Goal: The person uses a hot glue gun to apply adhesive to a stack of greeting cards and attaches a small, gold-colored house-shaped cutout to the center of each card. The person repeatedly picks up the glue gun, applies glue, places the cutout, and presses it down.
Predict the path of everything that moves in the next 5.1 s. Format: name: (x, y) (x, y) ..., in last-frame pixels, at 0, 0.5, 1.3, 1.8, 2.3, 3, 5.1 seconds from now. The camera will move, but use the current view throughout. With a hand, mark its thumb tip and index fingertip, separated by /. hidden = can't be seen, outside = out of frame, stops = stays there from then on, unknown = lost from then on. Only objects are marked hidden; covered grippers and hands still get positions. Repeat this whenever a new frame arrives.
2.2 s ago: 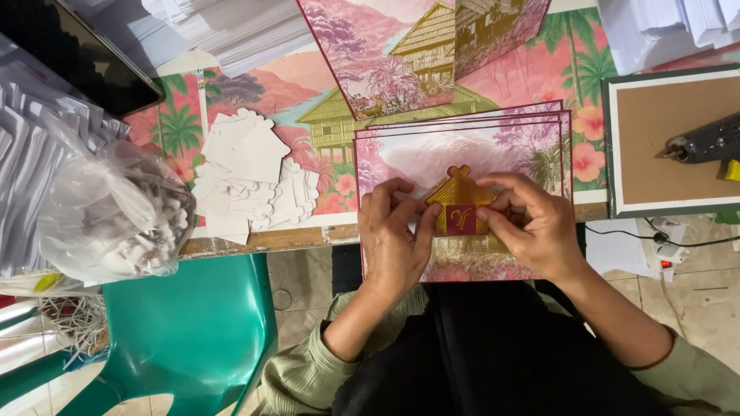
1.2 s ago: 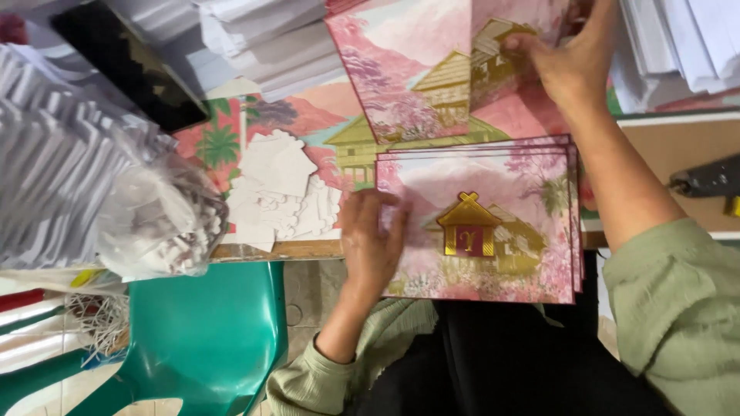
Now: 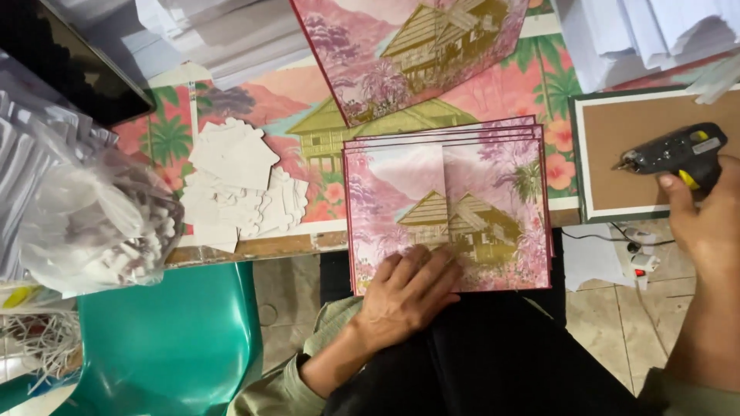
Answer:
black hot glue gun: (676, 154) (470, 204) (513, 168) (575, 165) (671, 159) (671, 159) (660, 174)
gold house-shaped cutout: (236, 157) (236, 157) (236, 157) (232, 149) (274, 164) (448, 216) hidden
left hand: (460, 293)/(460, 263) (458, 290)/(451, 269) (347, 220)/(353, 210) (276, 173)/(242, 166) (265, 191)/(269, 191) (432, 230)/(422, 203) (259, 172)/(214, 151)
right hand: (669, 175)/(708, 163) (490, 201)/(498, 180) (539, 161)/(548, 152) unknown

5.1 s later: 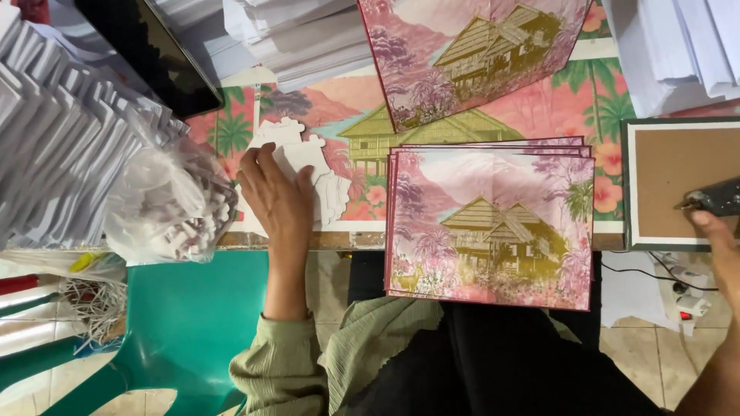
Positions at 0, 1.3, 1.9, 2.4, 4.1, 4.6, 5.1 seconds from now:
black hot glue gun: (717, 200) (525, 180) (649, 182) outside stops
gold house-shaped cutout: (303, 159) (303, 159) (296, 151) (350, 167) (492, 220) stops
pink illustrated greeting card: (474, 58) (474, 58) (474, 58) (474, 58) (474, 58) (520, 59) (558, 60)
left hand: (307, 170)/(271, 148) (482, 297)/(485, 278) (319, 176)/(294, 176) (329, 190)/(332, 187) (479, 224)/(471, 206) (445, 226)/(447, 206) (481, 245)/(455, 200)
right hand: (697, 209)/(721, 193) (549, 178)/(562, 165) unknown

